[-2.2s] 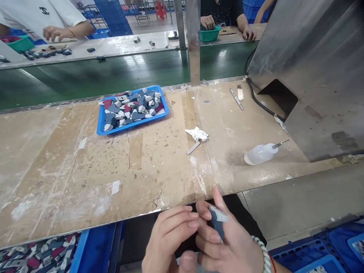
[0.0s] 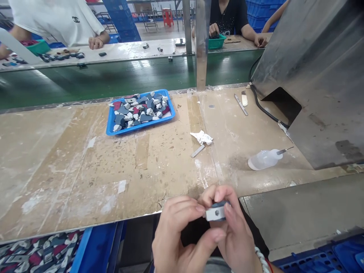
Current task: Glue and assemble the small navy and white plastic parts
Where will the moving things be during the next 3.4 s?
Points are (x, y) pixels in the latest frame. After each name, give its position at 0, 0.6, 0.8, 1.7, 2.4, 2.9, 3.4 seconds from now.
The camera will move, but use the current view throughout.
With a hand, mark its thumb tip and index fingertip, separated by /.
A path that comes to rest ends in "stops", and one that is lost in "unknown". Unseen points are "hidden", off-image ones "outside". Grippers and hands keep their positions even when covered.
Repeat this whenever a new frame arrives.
navy and white plastic part: (217, 212) (191, 193) (192, 193) (195, 190) stops
translucent needle-tip glue bottle: (265, 159) (265, 159) (265, 159) (256, 199) (242, 204) (246, 204) (236, 235)
left hand: (220, 228)/(205, 213) (195, 208)/(195, 205) (188, 204)/(193, 197) (192, 195)/(190, 198) (191, 195)/(190, 199) (191, 194)/(192, 196) (190, 192)/(191, 196)
right hand: (225, 201)/(217, 207) (271, 186)/(328, 182) (264, 175)/(298, 153) (237, 202)/(244, 194) (220, 205)/(230, 196) (224, 208)/(232, 196) (205, 234)/(222, 224)

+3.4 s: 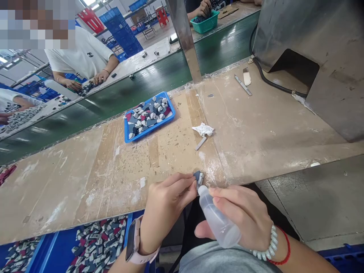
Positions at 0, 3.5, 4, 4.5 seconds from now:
navy and white plastic part: (198, 179) (194, 238) (205, 250) (207, 234)
translucent needle-tip glue bottle: (219, 218) (246, 146) stops
left hand: (194, 182)/(196, 186) (211, 261)/(211, 218) (216, 262)/(216, 227) (219, 240)/(220, 222)

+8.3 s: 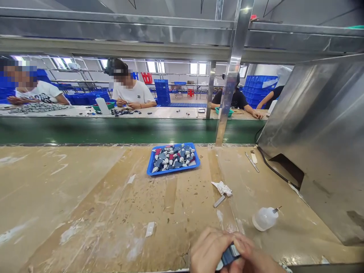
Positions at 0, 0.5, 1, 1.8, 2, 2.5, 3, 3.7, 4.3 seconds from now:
navy and white plastic part: (229, 256) (222, 250) (223, 239) (231, 257) (231, 259) (229, 252) stops
right hand: (229, 239)/(220, 249) (227, 241)/(213, 255) (232, 228)/(224, 250) (241, 256)/outside (241, 257)/outside (236, 250)/outside (236, 246)/outside (237, 243)/outside (235, 244)/outside

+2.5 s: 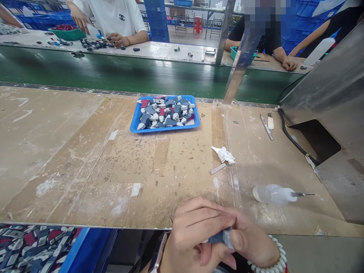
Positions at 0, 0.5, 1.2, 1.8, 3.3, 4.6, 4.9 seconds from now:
left hand: (241, 251)/(238, 228) (239, 243)/(239, 225) (237, 241)/(240, 225) (240, 247)/(239, 227) (234, 242)/(238, 228) (239, 245)/(238, 227) (238, 244)/(239, 228)
right hand: (232, 243)/(208, 266) (232, 237)/(217, 271) (235, 238)/outside (232, 238)/outside (230, 237)/outside (231, 237)/outside (231, 238)/outside

